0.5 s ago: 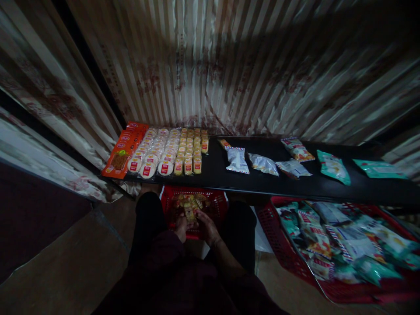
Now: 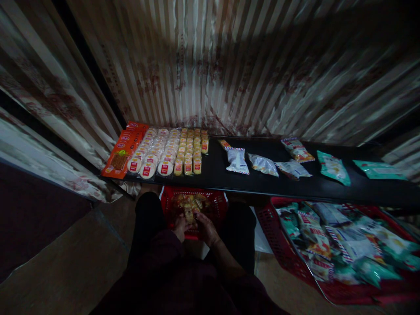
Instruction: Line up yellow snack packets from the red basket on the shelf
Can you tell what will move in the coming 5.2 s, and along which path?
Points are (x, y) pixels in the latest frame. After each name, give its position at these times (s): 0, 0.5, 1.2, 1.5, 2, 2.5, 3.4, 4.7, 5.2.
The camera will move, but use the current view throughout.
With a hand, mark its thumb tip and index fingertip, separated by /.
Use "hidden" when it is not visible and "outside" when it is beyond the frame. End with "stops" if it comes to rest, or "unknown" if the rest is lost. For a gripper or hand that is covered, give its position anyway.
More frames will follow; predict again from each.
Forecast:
stack of yellow snack packets: (190, 215) (195, 208) (196, 210) (199, 210) (204, 208) (209, 204) (214, 182) (215, 164) (214, 159)
left hand: (187, 215)/(189, 213) (191, 214)/(189, 209) (195, 216)/(194, 209) (197, 217)/(197, 209) (200, 214)/(202, 211) (206, 209)/(208, 206) (209, 192)/(213, 185) (211, 177)/(213, 168) (212, 169)/(216, 164)
right hand: (197, 215)/(194, 213) (196, 215)/(194, 214) (196, 217)/(194, 213) (198, 216)/(197, 212) (204, 214)/(203, 209) (209, 209)/(209, 204) (216, 189)/(215, 185) (217, 169)/(216, 167) (215, 164)/(215, 162)

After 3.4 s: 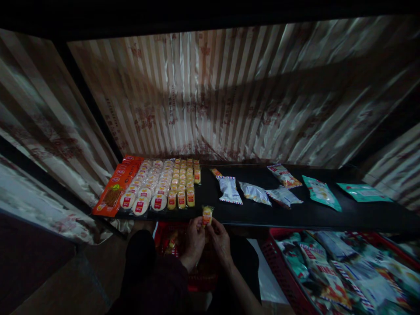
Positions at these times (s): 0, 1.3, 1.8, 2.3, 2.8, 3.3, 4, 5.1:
stack of yellow snack packets: (207, 216) (207, 195) (205, 190) (202, 186) (201, 182) (200, 180) (199, 178) (198, 177)
left hand: (202, 228)/(205, 220) (203, 210)/(205, 200) (204, 202)/(208, 196) (204, 197)/(205, 191) (205, 194)/(205, 187) (205, 192)/(204, 185) (205, 190)/(205, 183) (208, 183)/(209, 174)
right hand: (209, 224)/(208, 219) (208, 201)/(209, 198) (207, 196)/(207, 193) (204, 191)/(204, 189) (203, 188)/(203, 186) (203, 186)/(202, 183) (201, 185)/(201, 182) (204, 178)/(201, 176)

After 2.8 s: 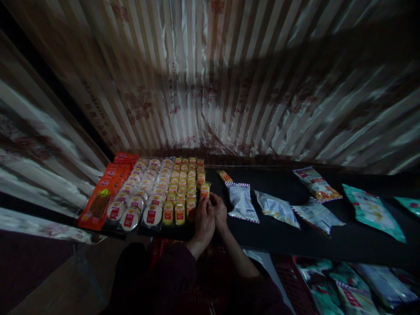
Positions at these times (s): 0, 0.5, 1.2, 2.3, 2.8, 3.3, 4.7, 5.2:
stack of yellow snack packets: (205, 191) (204, 188) (202, 185) stops
left hand: (210, 208)/(210, 198) (209, 204)/(209, 194) (210, 203)/(210, 192) (214, 191)/(215, 179) (210, 193)/(208, 179) (208, 195)/(207, 179) (208, 196)/(211, 182) (205, 198)/(207, 181)
right hand: (208, 199)/(208, 194) (207, 195)/(207, 191) (205, 194)/(205, 189) (209, 186)/(205, 181) unknown

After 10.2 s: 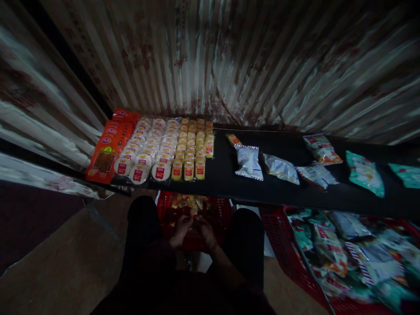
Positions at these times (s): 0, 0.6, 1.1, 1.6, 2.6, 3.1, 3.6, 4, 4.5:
bunch of yellow snack packets: hidden (195, 219) (193, 222) (190, 228) (188, 233) (188, 232) (190, 226) (193, 222) (196, 219)
left hand: (194, 218)/(191, 218) (193, 228)/(192, 220) (192, 225)/(189, 221) (188, 228)/(190, 226) unknown
right hand: (195, 220)/(194, 218) (197, 227)/(198, 217) (195, 230)/(195, 219) (196, 232)/(195, 222) (193, 236)/(189, 229) (191, 238)/(186, 232) (193, 234)/(191, 224) (195, 232)/(192, 229) (198, 231)/(196, 226)

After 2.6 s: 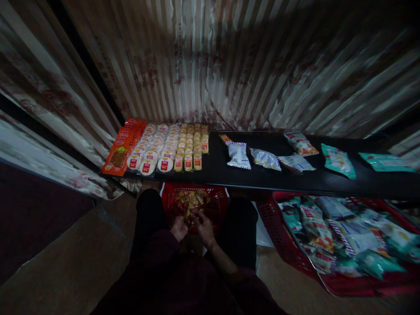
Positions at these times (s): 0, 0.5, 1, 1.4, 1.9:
bunch of yellow snack packets: (190, 215) (189, 216) (191, 211) (194, 207) (196, 204)

